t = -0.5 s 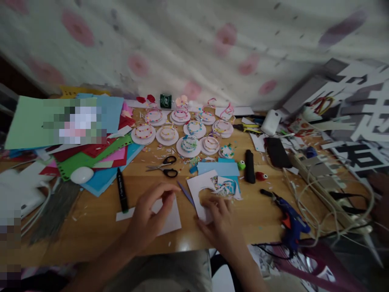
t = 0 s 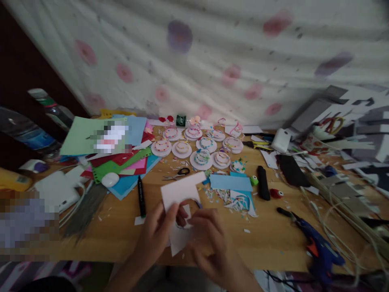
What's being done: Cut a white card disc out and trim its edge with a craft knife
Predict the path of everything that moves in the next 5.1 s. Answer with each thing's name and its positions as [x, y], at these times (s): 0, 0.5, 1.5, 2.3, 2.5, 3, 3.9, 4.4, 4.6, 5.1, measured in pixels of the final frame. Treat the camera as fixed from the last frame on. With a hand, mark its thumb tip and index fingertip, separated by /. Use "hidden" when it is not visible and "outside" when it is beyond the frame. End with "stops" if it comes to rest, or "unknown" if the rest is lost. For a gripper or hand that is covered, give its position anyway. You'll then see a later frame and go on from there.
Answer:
white card with a round cut-out: [182, 209] [155, 169] [165, 175] [170, 181] [171, 182] [170, 186] [179, 178] [179, 173] [179, 171] [179, 165]
black-handled scissors: [179, 174] [179, 175] [185, 184] [187, 188] [188, 187] [187, 190] [184, 194] [183, 197] [179, 196] [183, 193]
left hand: [177, 203]/[181, 205] [140, 152]/[146, 163] [149, 161]/[155, 172] [156, 166]/[161, 177] [156, 167]/[161, 178] [156, 167]/[161, 180] [154, 170]/[148, 183] unknown
right hand: [195, 232]/[191, 217] [185, 179]/[181, 176] [179, 187]/[186, 196] [179, 190]/[186, 197] [180, 191]/[187, 197] [178, 194]/[186, 198] [178, 200]/[183, 205] [169, 193]/[180, 205] [168, 191]/[180, 204] [174, 191]/[180, 202]

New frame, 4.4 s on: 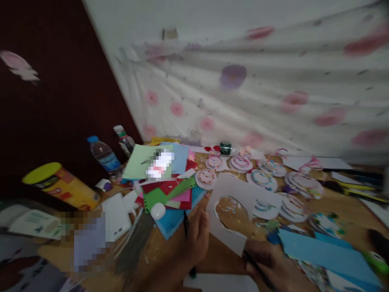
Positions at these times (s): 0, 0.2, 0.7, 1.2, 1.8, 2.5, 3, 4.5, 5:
white card with a round cut-out: [232, 213] [232, 210] [232, 203] [236, 208] [238, 218] [221, 197] [224, 198] hidden [234, 249]
black-handled scissors: [250, 260] [243, 255] [249, 252] [260, 263] [248, 257] [240, 227] [241, 230] hidden hidden
right hand: [238, 254]/[247, 272] [237, 251]/[247, 271] [244, 252]/[245, 265] [241, 264]/[248, 270] [247, 268]/[252, 275] [245, 238]/[243, 227] [251, 238]/[247, 236] [264, 270]/[274, 276] [265, 272]/[274, 271]

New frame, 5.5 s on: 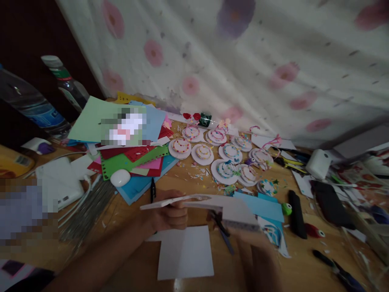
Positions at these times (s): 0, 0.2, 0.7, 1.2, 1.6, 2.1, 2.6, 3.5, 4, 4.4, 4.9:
white card with a round cut-out: [198, 204] [203, 193] [220, 186] [215, 177] [216, 181] [201, 175] [184, 163] [195, 169] [195, 167] stops
black-handled scissors: [217, 219] [219, 216] [216, 203] [217, 202] [215, 199] [216, 202] [217, 190] [213, 188] [215, 188] [216, 190] [217, 196]
left hand: [185, 192]/[169, 204] [182, 184]/[172, 201] [192, 190]/[188, 206] [192, 186]/[186, 202] [194, 189]/[188, 205] [190, 194]/[185, 206] [184, 194]/[174, 197] [192, 197]/[182, 201] [187, 197]/[180, 199] [187, 196]/[178, 200] [188, 184]/[182, 197]
right hand: [212, 222]/[212, 226] [209, 222]/[213, 222] [210, 211]/[212, 215] [214, 212]/[220, 216] [212, 208]/[219, 216] [211, 205]/[213, 205] [218, 198]/[220, 192] [217, 195]/[218, 195] [216, 195]/[218, 189] [219, 194]/[219, 194] [213, 199]/[216, 202]

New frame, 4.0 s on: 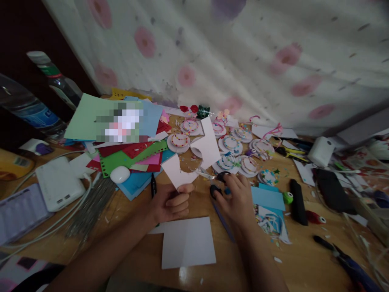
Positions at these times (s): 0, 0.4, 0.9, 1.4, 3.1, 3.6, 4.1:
white card with a round cut-out: [193, 161] [193, 160] [195, 158] [211, 170] hidden [147, 251] [191, 223]
black-handled scissors: [215, 181] [215, 182] [216, 188] [211, 189] [310, 271] stops
slim blue craft tool: [223, 221] [223, 221] [223, 221] [223, 221] [223, 221] [225, 229] [227, 235]
white rectangular card with a tab: [188, 243] [188, 243] [188, 243] [188, 243] [188, 243] [188, 226] [193, 227]
left hand: [186, 191]/[179, 193] [186, 189]/[177, 194] [187, 178]/[181, 191] [190, 182]/[186, 196] unknown
right hand: [216, 187]/[218, 182] [219, 186]/[219, 187] [213, 192]/[216, 194] [209, 203]/[211, 208] [217, 266]/[213, 234] [209, 239]/[199, 219] [227, 232]/[227, 225]

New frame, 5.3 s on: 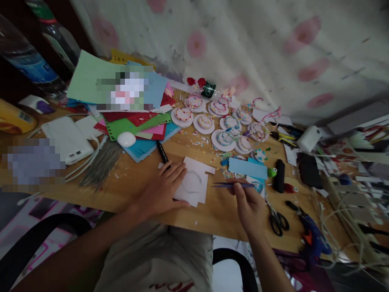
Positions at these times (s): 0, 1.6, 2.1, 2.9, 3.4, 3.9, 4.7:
white card with a round cut-out: [191, 181] [192, 207] [194, 223] [196, 218] [193, 216] [194, 217] [193, 210]
slim blue craft tool: [234, 185] hidden [226, 171] stops
left hand: [189, 204]/[187, 169] [157, 209]/[172, 213] [161, 222]/[182, 224] [164, 218]/[175, 227] [163, 215]/[172, 224] [163, 215]/[170, 225] [167, 196]/[174, 206]
right hand: [236, 184]/[227, 184] [198, 198]/[223, 171] [204, 211]/[217, 194] [203, 207]/[218, 196] [203, 205]/[217, 191] [204, 204]/[217, 196] [208, 206]/[235, 187]

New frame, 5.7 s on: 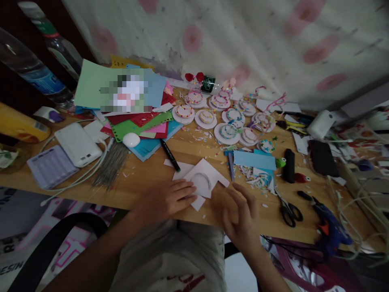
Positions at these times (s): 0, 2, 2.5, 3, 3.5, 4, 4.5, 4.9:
black marker pen: [170, 155] [170, 155] [170, 155] [170, 155] [169, 158] [246, 163] [232, 159] [238, 157]
left hand: [186, 201]/[198, 199] [191, 194]/[192, 166] [191, 195]/[192, 168] [190, 198]/[191, 170] [192, 199]/[189, 176] [188, 198]/[190, 173] [185, 190]/[192, 164] [186, 190]/[194, 164]
right hand: [224, 204]/[224, 189] [233, 194]/[226, 178] unknown

